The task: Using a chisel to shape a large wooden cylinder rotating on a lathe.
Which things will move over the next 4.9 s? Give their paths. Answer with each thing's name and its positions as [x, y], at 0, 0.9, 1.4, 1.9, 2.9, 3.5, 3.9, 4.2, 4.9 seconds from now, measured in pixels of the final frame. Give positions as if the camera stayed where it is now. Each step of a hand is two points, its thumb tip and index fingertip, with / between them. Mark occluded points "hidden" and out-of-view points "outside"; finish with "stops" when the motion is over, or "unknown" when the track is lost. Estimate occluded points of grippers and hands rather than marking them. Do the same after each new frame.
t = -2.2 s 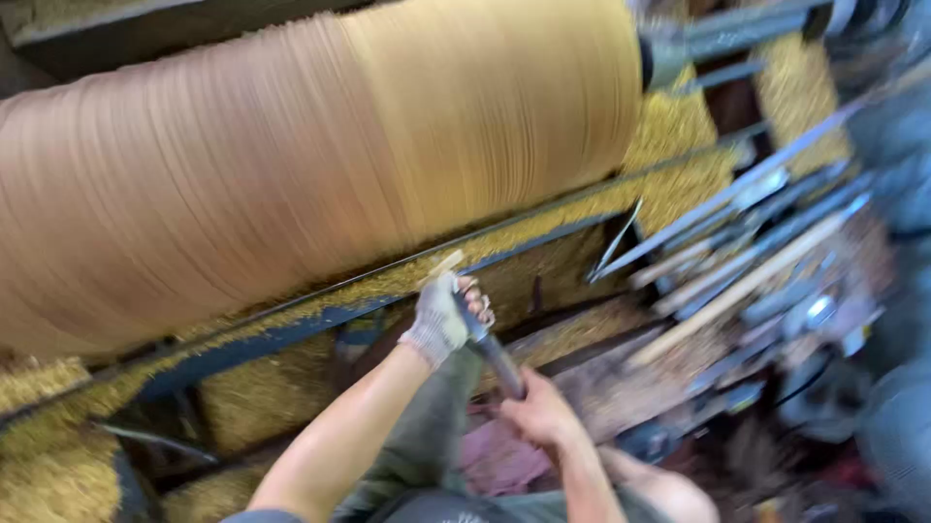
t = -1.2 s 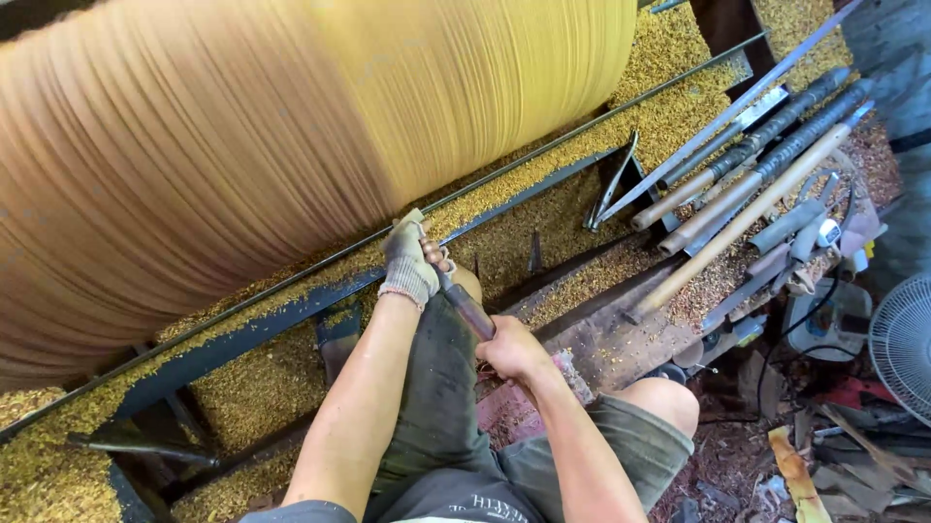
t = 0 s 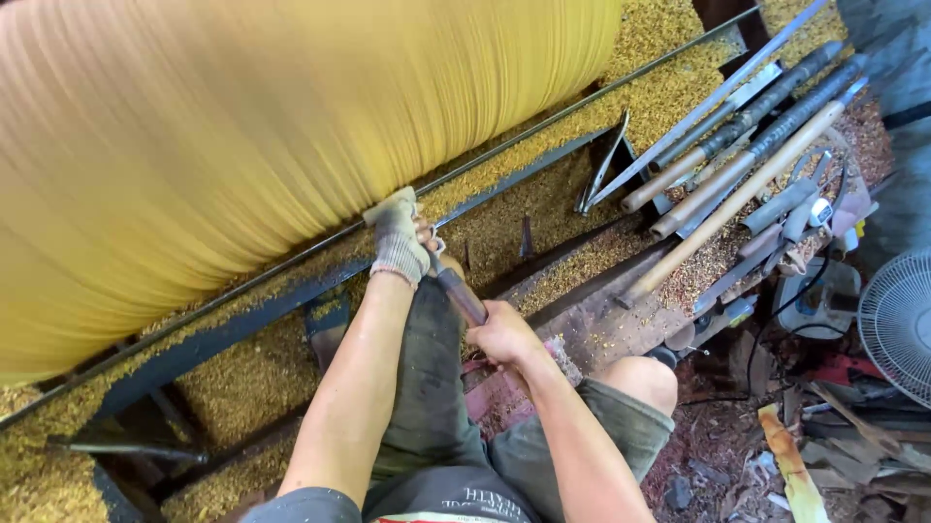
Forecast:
long wooden-handled turning chisel: [458, 292] [454, 292] [448, 294] [445, 297] [436, 293] [441, 295] [450, 291] stops
left hand: [406, 199]/[414, 210] [402, 192]/[412, 202] [392, 198]/[400, 209] [387, 202]/[394, 210] [365, 203]/[380, 216] [381, 192]/[390, 208] [389, 195]/[399, 209] [391, 191]/[402, 208] [396, 199]/[406, 210]

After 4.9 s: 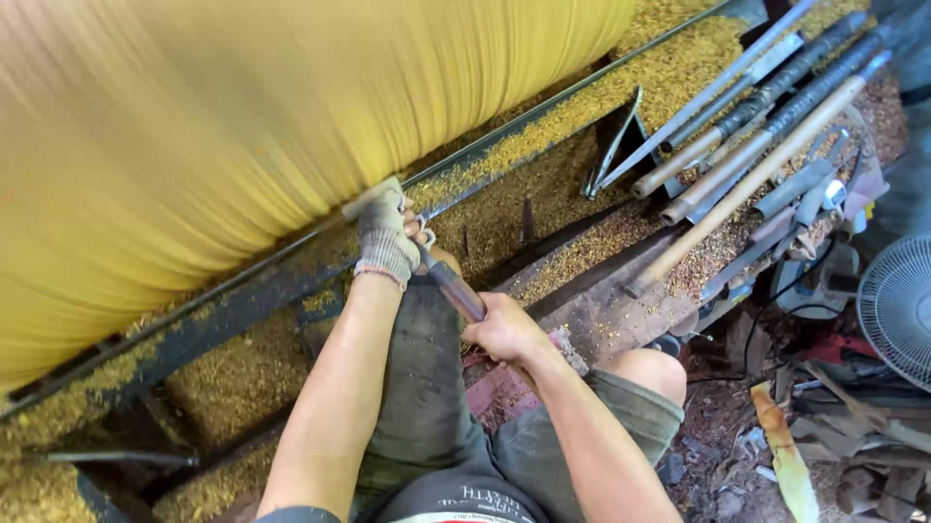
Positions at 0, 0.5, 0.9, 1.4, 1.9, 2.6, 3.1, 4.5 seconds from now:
long wooden-handled turning chisel: [455, 289] [460, 291] [463, 288] [477, 298] [469, 287] [457, 290] [455, 286] [445, 286]
left hand: [396, 189]/[406, 201] [406, 191]/[413, 204] [413, 192]/[421, 200] [430, 195]/[427, 212] [427, 198]/[424, 211] [411, 192]/[412, 205] [402, 181]/[408, 201] [386, 188]/[393, 204]
right hand: [464, 334]/[465, 320] [470, 336]/[472, 326] [470, 335]/[476, 315] [491, 332]/[519, 272] [465, 334]/[476, 311] [466, 330]/[473, 310] [467, 324]/[470, 304] [462, 325]/[466, 296]

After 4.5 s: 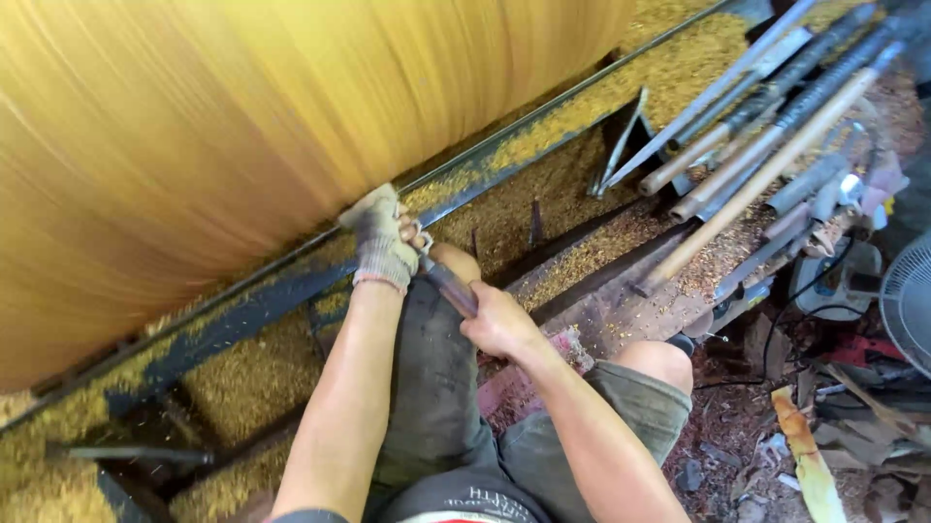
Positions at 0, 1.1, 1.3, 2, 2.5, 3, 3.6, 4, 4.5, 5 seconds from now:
long wooden-handled turning chisel: [451, 288] [449, 289] [445, 287] [445, 291] [455, 287] [460, 284] [466, 285] [467, 281] [473, 281] [487, 278]
left hand: [391, 190]/[399, 206] [379, 192]/[386, 215] [377, 200]/[380, 220] [382, 197]/[387, 216] [391, 190]/[396, 211] [398, 188]/[404, 205] [409, 184]/[413, 200] [413, 188]/[417, 197] [428, 186]/[430, 194] [445, 179]/[445, 190]
right hand: [467, 327]/[471, 297] [459, 327]/[462, 305] [458, 327]/[462, 300] [457, 329]/[464, 304] [463, 324]/[469, 300] [468, 322]/[476, 304] [471, 321]/[478, 299] [472, 318]/[478, 297] [478, 319]/[485, 300] [489, 315]/[496, 294]

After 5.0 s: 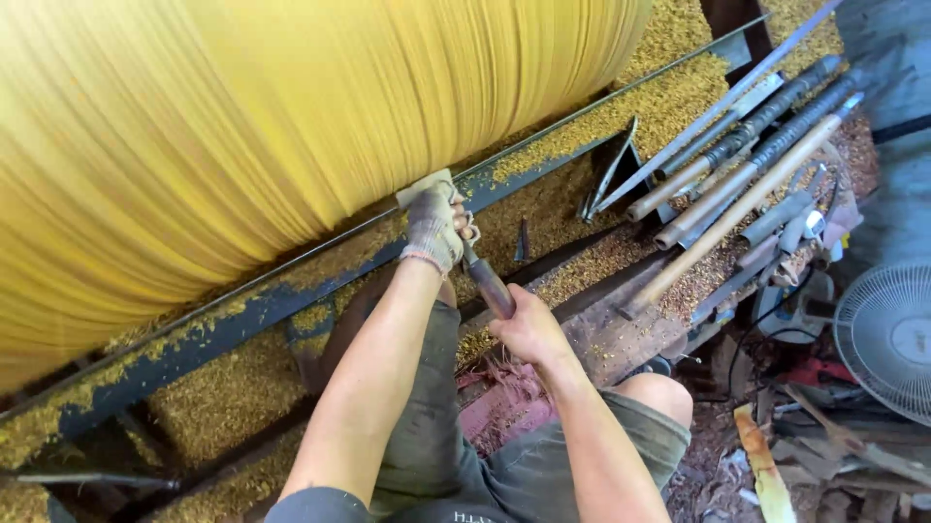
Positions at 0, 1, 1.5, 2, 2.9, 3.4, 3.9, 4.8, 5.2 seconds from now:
long wooden-handled turning chisel: [492, 288] [506, 278] [494, 279] [488, 279] [474, 284] [469, 288] [464, 290] [453, 293] [442, 297]
left hand: [449, 191]/[450, 201] [465, 173]/[473, 182] [448, 177]/[456, 186] [436, 179]/[446, 187] [418, 185]/[418, 201] [413, 192]/[411, 202] [402, 195]/[402, 210] [384, 202]/[386, 218] [377, 207]/[377, 218]
right hand: [496, 324]/[501, 304] [510, 311]/[518, 297] [501, 315]/[508, 296] [496, 314]/[504, 299] [482, 325]/[490, 309] [479, 328]/[484, 307] [475, 331]/[482, 311] [466, 327]/[470, 306] [458, 335]/[463, 307]

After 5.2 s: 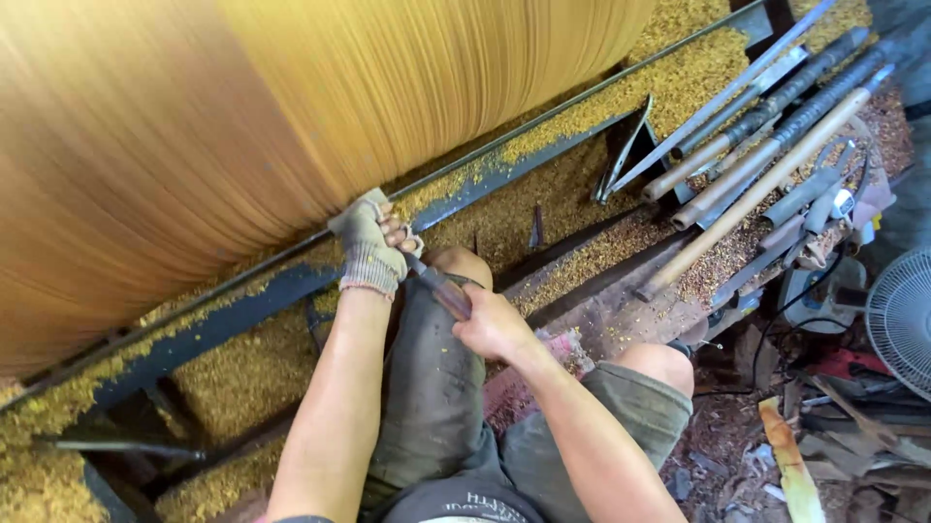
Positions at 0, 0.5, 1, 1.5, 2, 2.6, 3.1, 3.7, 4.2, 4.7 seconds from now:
long wooden-handled turning chisel: [445, 291] [449, 289] [466, 281] [491, 277] [484, 279] [469, 280] [457, 284] [443, 292] [439, 296] [447, 307]
left hand: [381, 199]/[382, 210] [383, 193]/[388, 203] [406, 189]/[412, 195] [441, 185]/[455, 185] [434, 179]/[442, 188] [414, 181]/[416, 194] [401, 183]/[399, 205] [393, 187]/[382, 211] [386, 196]/[380, 221] [389, 217]/[387, 228]
right hand: [460, 329]/[466, 301] [460, 324]/[467, 303] [473, 326]/[477, 305] [494, 319]/[496, 300] [489, 318]/[497, 299] [478, 318]/[485, 297] [473, 322]/[473, 301] [463, 333]/[465, 314] [456, 335]/[456, 316] [458, 339]/[461, 314]

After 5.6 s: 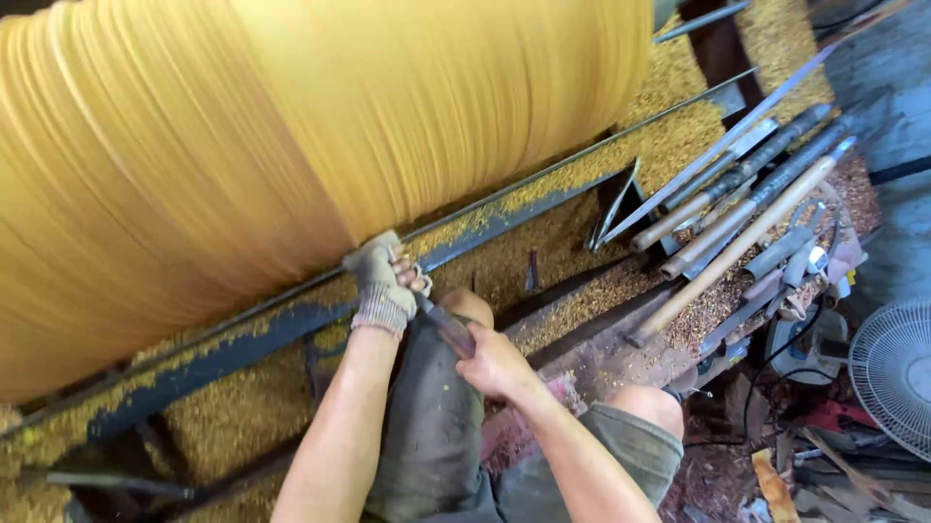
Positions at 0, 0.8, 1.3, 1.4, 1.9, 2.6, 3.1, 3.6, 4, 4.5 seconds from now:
long wooden-handled turning chisel: [449, 330] [426, 337] [418, 330] [419, 334] [441, 328] [448, 321] [438, 321] [419, 325] [408, 336] [412, 334]
left hand: [393, 249]/[390, 260] [353, 250]/[363, 265] [359, 253]/[359, 260] [366, 251]/[360, 259] [386, 232]/[395, 245] [404, 231]/[397, 242] [380, 228]/[380, 248] [358, 241]/[359, 263] [345, 247]/[346, 265] [354, 247]/[348, 266]
right hand: [463, 363]/[467, 337] [444, 369]/[444, 345] [433, 362]/[437, 342] [433, 365]/[439, 346] [451, 360]/[458, 342] [456, 357]/[465, 337] [448, 357]/[458, 336] [437, 359]/[441, 340] [425, 366]/[428, 341] [430, 363]/[434, 338]

